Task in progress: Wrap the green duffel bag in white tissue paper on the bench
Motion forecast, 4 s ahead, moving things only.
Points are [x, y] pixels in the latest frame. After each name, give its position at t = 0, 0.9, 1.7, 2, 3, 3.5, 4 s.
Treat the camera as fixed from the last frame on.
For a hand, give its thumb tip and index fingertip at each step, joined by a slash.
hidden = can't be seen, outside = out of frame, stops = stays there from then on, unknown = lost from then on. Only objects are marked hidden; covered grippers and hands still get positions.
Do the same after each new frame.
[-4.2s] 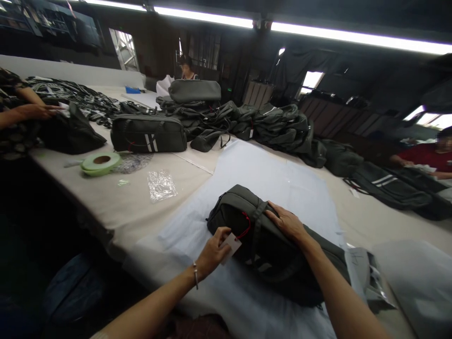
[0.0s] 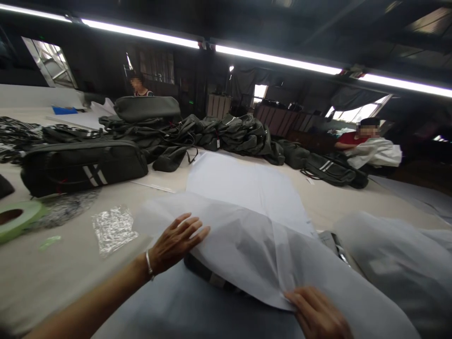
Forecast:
white tissue paper sheet: [258, 250] [259, 256] [251, 256] [251, 256] outside [263, 296] [245, 247]
left hand: [195, 234]/[209, 231] [256, 269]/[268, 247] outside outside outside outside [270, 261]/[288, 245]
right hand: [298, 303]/[286, 300] [287, 294]/[281, 298] [283, 325]/[284, 332] outside unknown

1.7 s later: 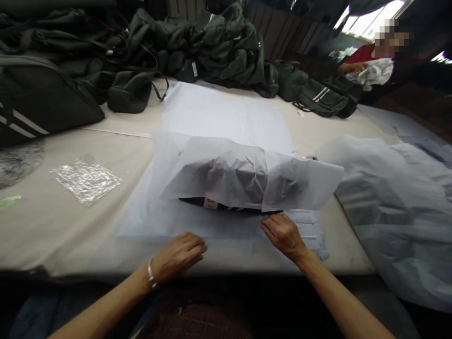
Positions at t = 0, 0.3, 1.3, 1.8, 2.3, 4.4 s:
white tissue paper sheet: [240, 184] [240, 184] [244, 245] [250, 209] [233, 177] [232, 184]
left hand: [201, 255]/[207, 252] [159, 291]/[162, 288] [135, 338]/[132, 338] unknown
right hand: [265, 224]/[265, 227] [290, 290]/[292, 291] unknown

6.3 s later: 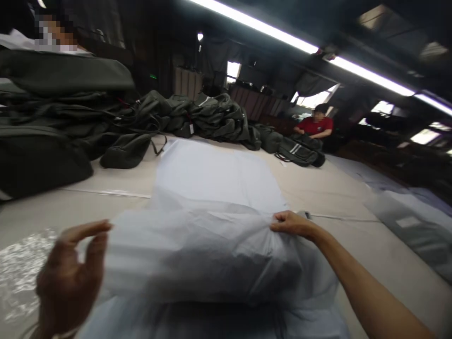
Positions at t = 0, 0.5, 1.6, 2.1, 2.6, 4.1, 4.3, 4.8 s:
white tissue paper sheet: [212, 254] [216, 253] [255, 255] [258, 251] [259, 247] [251, 243] stops
left hand: [191, 230]/[186, 220] [281, 277]/[282, 239] [283, 277]/[286, 237] [287, 275]/[286, 233] [287, 272]/[281, 230] [274, 270]/[275, 238] [268, 269]/[271, 238] [281, 264]/[282, 235]
right hand: [272, 227]/[280, 231] [313, 218]/[306, 209] [339, 263]/[330, 251] [328, 239]/[320, 237] [324, 236]/[317, 241] [342, 238]/[336, 243] [327, 236]/[322, 240] [337, 252]/[337, 259]

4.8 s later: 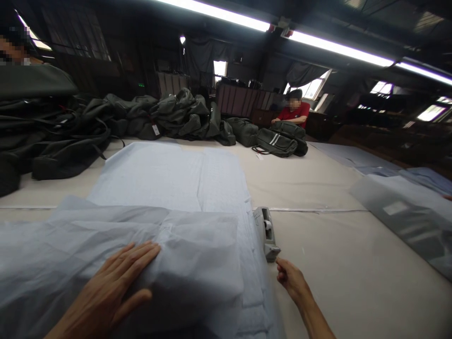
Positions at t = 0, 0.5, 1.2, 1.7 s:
small piece of clear tape: [275, 260] [236, 253] [153, 238] [171, 233]
left hand: [151, 291]/[158, 251] [153, 305]/[157, 253] [151, 301]/[156, 255] [155, 301]/[158, 255]

